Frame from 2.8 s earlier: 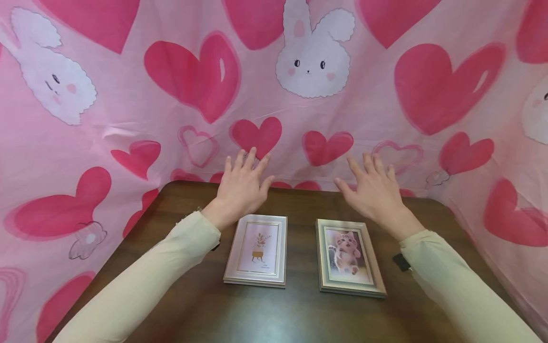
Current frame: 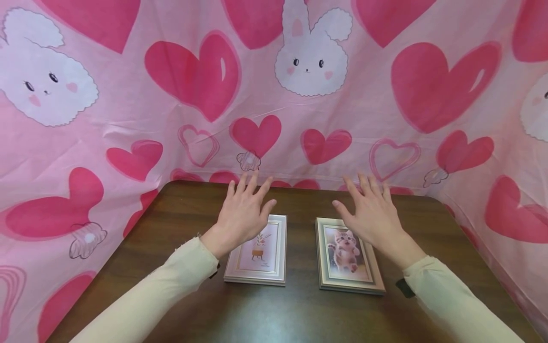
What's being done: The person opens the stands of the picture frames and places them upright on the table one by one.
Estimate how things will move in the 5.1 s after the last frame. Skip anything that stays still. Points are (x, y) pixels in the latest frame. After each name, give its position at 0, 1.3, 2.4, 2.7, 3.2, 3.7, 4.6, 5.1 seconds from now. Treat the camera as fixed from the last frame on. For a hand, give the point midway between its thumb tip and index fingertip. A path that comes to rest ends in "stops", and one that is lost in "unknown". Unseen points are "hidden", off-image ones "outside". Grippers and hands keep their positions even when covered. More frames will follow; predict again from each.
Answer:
left hand: (273, 191) (285, 203) (297, 212) (298, 213) (309, 219) (315, 228) (324, 241) (326, 250)
right hand: (341, 191) (342, 201) (346, 211) (347, 213) (353, 221) (357, 230) (370, 250) (371, 258)

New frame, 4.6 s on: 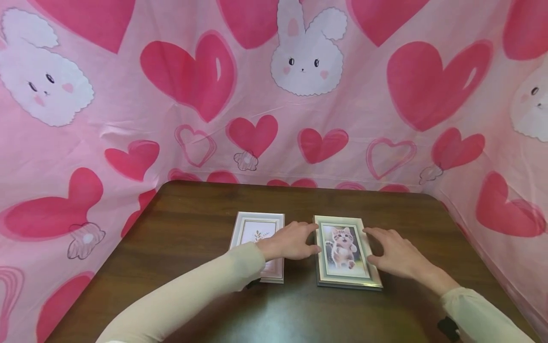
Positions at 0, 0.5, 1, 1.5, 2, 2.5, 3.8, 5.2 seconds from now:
left hand: (321, 239) (323, 247) (324, 251) stops

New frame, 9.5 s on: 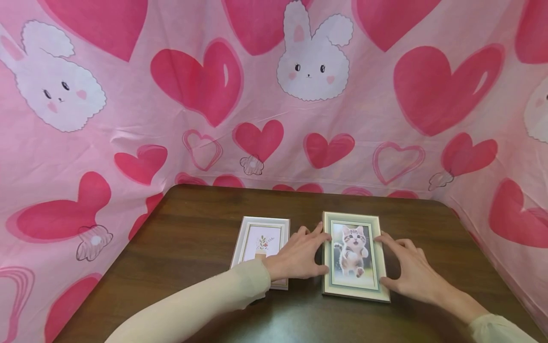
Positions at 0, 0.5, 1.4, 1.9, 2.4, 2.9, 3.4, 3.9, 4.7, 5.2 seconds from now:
left hand: (333, 257) (333, 256) (333, 256) (333, 254) (333, 249) stops
right hand: (378, 262) (379, 262) (381, 262) (381, 262) (382, 261) (382, 261) (383, 261) (384, 261) (393, 249) (392, 244)

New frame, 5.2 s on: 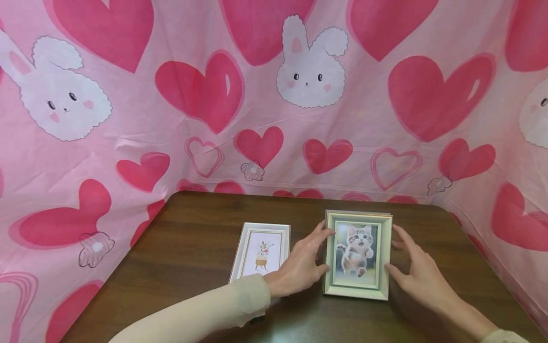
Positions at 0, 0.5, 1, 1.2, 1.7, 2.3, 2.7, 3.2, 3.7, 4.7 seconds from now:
pale green picture frame with kitten photo: (357, 254) (357, 256) (358, 256) (358, 256) (359, 254) (358, 257) (359, 257) (360, 260) (363, 263) (369, 268)
left hand: (335, 252) (332, 243) (330, 241) (329, 241) (329, 240) (330, 245) (331, 248) (332, 254) (337, 261) (341, 276)
right hand: (391, 247) (392, 249) (392, 249) (392, 249) (392, 248) (394, 253) (393, 255) stops

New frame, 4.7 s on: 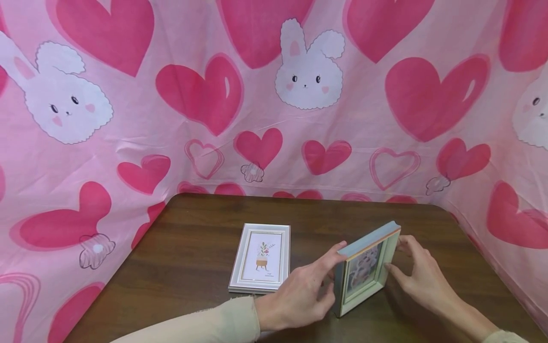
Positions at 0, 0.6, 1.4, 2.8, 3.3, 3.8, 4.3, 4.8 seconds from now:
left hand: (339, 276) (342, 278) (350, 264) (362, 280) (358, 275) (352, 269) (348, 268) (346, 266)

